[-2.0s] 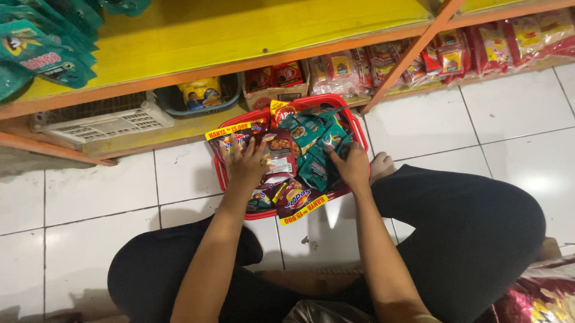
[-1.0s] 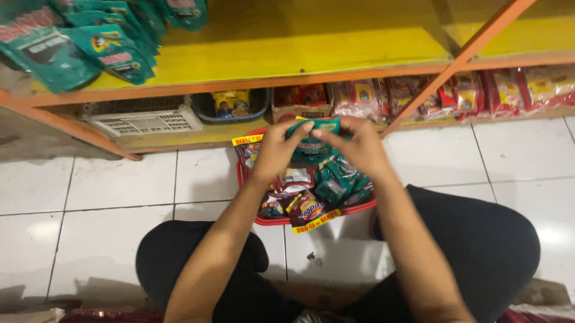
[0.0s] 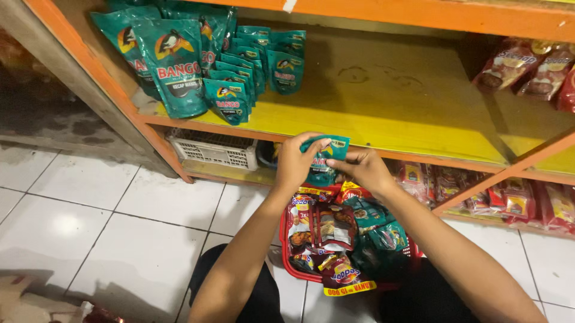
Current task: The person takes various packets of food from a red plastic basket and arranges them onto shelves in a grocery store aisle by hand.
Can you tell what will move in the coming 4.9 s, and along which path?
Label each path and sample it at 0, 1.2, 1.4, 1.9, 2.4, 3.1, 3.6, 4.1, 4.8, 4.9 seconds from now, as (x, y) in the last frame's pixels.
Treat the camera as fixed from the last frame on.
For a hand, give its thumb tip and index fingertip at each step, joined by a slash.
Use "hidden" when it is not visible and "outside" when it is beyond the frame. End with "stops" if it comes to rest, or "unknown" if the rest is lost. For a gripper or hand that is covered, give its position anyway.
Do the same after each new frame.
small green Bango pouch: (325, 159) (285, 69) (288, 75) stops
small green Bango pouch: hidden hidden hidden hidden (372, 205) (406, 199) (383, 164) (384, 173) (384, 167) (382, 165)
left hand: (326, 140)/(323, 136) (286, 113)/(282, 91) (287, 114)/(283, 93) (341, 153)/(344, 124) (360, 220)/(370, 205) (387, 199)/(387, 196) (382, 168)/(379, 155) (381, 159)/(381, 157) (377, 155)/(377, 157) (371, 153)/(364, 139)
right hand: (330, 163)/(327, 164) (298, 100)/(305, 89) (299, 103)/(306, 88) (364, 155)/(371, 124) (393, 241)/(379, 213) (414, 206)/(415, 199) (411, 163)/(405, 152) (394, 161)/(394, 164) (392, 165)/(383, 163) (395, 162)/(384, 161)

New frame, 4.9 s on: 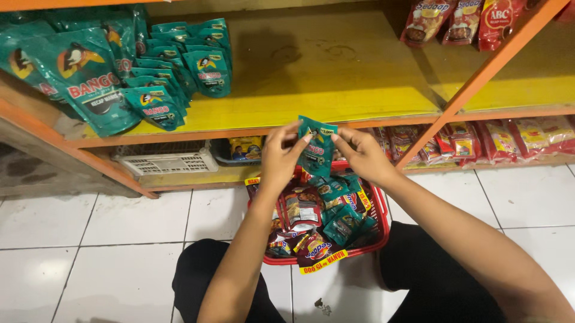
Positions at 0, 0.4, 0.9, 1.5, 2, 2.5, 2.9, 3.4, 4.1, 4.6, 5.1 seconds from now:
small green Bango pouch: (316, 145) (286, 126) (214, 88) (209, 80) (209, 80) (209, 80) (209, 80) (209, 80) (209, 80) hidden hidden
small green Bango pouch: hidden hidden hidden hidden (342, 215) (357, 215) (371, 170) (302, 124) (198, 89) (202, 85) (202, 85)
left hand: (307, 136)/(300, 123) (278, 118)/(273, 120) (201, 98)/(197, 91) (228, 109)/(221, 98) (332, 186)/(334, 176) (357, 213)/(354, 206) (363, 166)/(364, 158) (292, 115)/(292, 113) (213, 117)/(195, 107) (235, 108)/(213, 97) (326, 162)/(316, 142)
right hand: (333, 139)/(324, 141) (302, 132)/(301, 132) (230, 92)/(233, 92) (256, 101)/(256, 90) (347, 170)/(343, 163) (374, 188)/(371, 178) (376, 165)/(374, 163) (314, 125)/(311, 130) (217, 98)/(227, 90) (255, 101)/(255, 92) (342, 145)/(339, 143)

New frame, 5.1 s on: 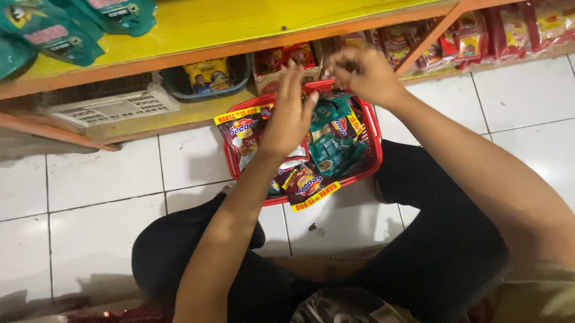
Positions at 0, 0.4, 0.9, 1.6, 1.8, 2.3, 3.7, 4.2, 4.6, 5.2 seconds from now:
small green Bango pouch: (327, 114) (328, 115) (370, 92) (274, 43) (211, 25) (123, 20) (104, 18) stops
small green Bango pouch: hidden hidden hidden hidden hidden hidden (335, 146) (336, 122) (349, 83) (314, 64)
left hand: (314, 96)/(299, 69) (323, 130)/(318, 115) (359, 78)/(351, 83) (267, 30)/(262, 32) (199, 14)/(202, 15) (118, 57)/(108, 42) (319, 153)/(324, 146) (305, 102)/(300, 129) (316, 60)/(319, 57) (305, 48)/(304, 28)
right hand: (333, 71)/(329, 67) (381, 98)/(377, 91) (385, 103)/(386, 103) (290, 22)/(295, 30) (231, 22)/(234, 14) (154, 33)/(155, 30) (346, 146)/(334, 121) (353, 131)/(349, 117) (367, 112)/(368, 61) (319, 41)/(318, 39)

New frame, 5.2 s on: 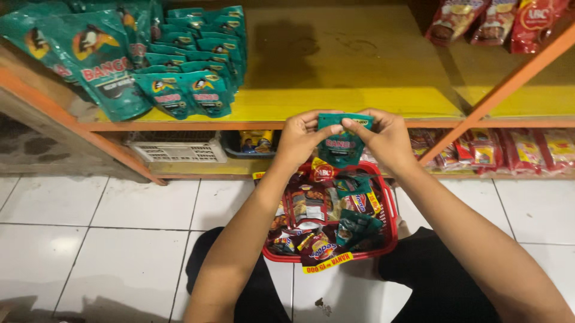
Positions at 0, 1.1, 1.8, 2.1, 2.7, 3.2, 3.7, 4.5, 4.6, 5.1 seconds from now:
small green Bango pouch: (342, 139) (265, 48) (260, 51) stops
small green Bango pouch: hidden hidden (351, 177) (351, 177) (354, 172) (340, 150) (314, 133) (307, 130) stops
left hand: (336, 127)/(337, 114) (260, 95)/(248, 74) (315, 150)/(319, 136) (343, 188)/(348, 164) (348, 166)/(346, 166) (333, 137)/(332, 137) (303, 121)/(302, 131) (298, 117)/(292, 133) stops
right hand: (347, 124)/(346, 123) (272, 73)/(283, 59) (353, 162)/(346, 150) (389, 184)/(374, 168) (420, 176)/(399, 159) (384, 165)/(386, 164) (344, 154)/(341, 154) (330, 142)/(333, 153) stops

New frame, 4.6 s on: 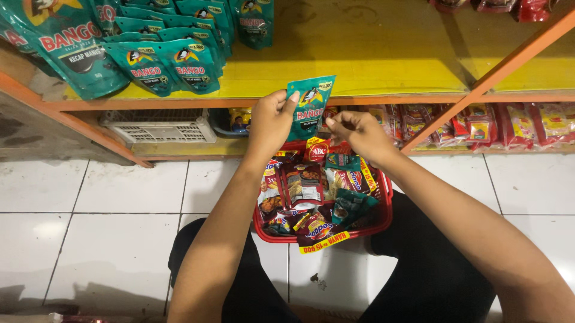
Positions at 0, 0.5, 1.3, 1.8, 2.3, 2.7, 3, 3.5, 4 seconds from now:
small green Bango pouch: (308, 108) (305, 107) (305, 106) (312, 113) (314, 105) (307, 100) (318, 92) (287, 72) (256, 30)
left hand: (298, 94)/(291, 112) (295, 93)/(290, 109) (295, 92)/(294, 102) (297, 97)/(303, 99) (317, 105)/(310, 127) (294, 91)/(296, 112) (317, 96)/(321, 105) (275, 68)/(273, 69) (264, 81)/(260, 71)
right hand: (328, 121)/(332, 135) (330, 123)/(330, 131) (333, 126)/(330, 125) (332, 128)/(328, 117) (321, 137)/(321, 127) (329, 109)/(342, 91) (314, 116)/(321, 96) (308, 78)/(306, 81) (263, 46)/(273, 29)

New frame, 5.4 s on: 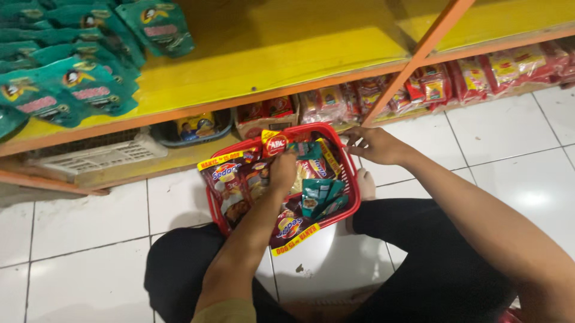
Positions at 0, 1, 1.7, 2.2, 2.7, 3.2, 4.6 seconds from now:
small green Bango pouch: (304, 151) (294, 129) (252, 123) (231, 116) (176, 51) (166, 44) (166, 44)
small green Bango pouch: (318, 196) (318, 196) (318, 196) (318, 196) (318, 196) (318, 196) (323, 143)
left hand: (293, 161)/(296, 160) (271, 111)/(280, 95) (247, 97)/(249, 90) (224, 106)/(226, 106) (195, 87)/(177, 78) (206, 92)/(197, 81) (310, 141)/(312, 134)
right hand: (349, 151)/(346, 136) (307, 108)/(302, 104) (261, 115)/(260, 112) (247, 118)/(245, 117) (188, 71)/(197, 53) (208, 80)/(214, 51) (348, 125)/(337, 143)

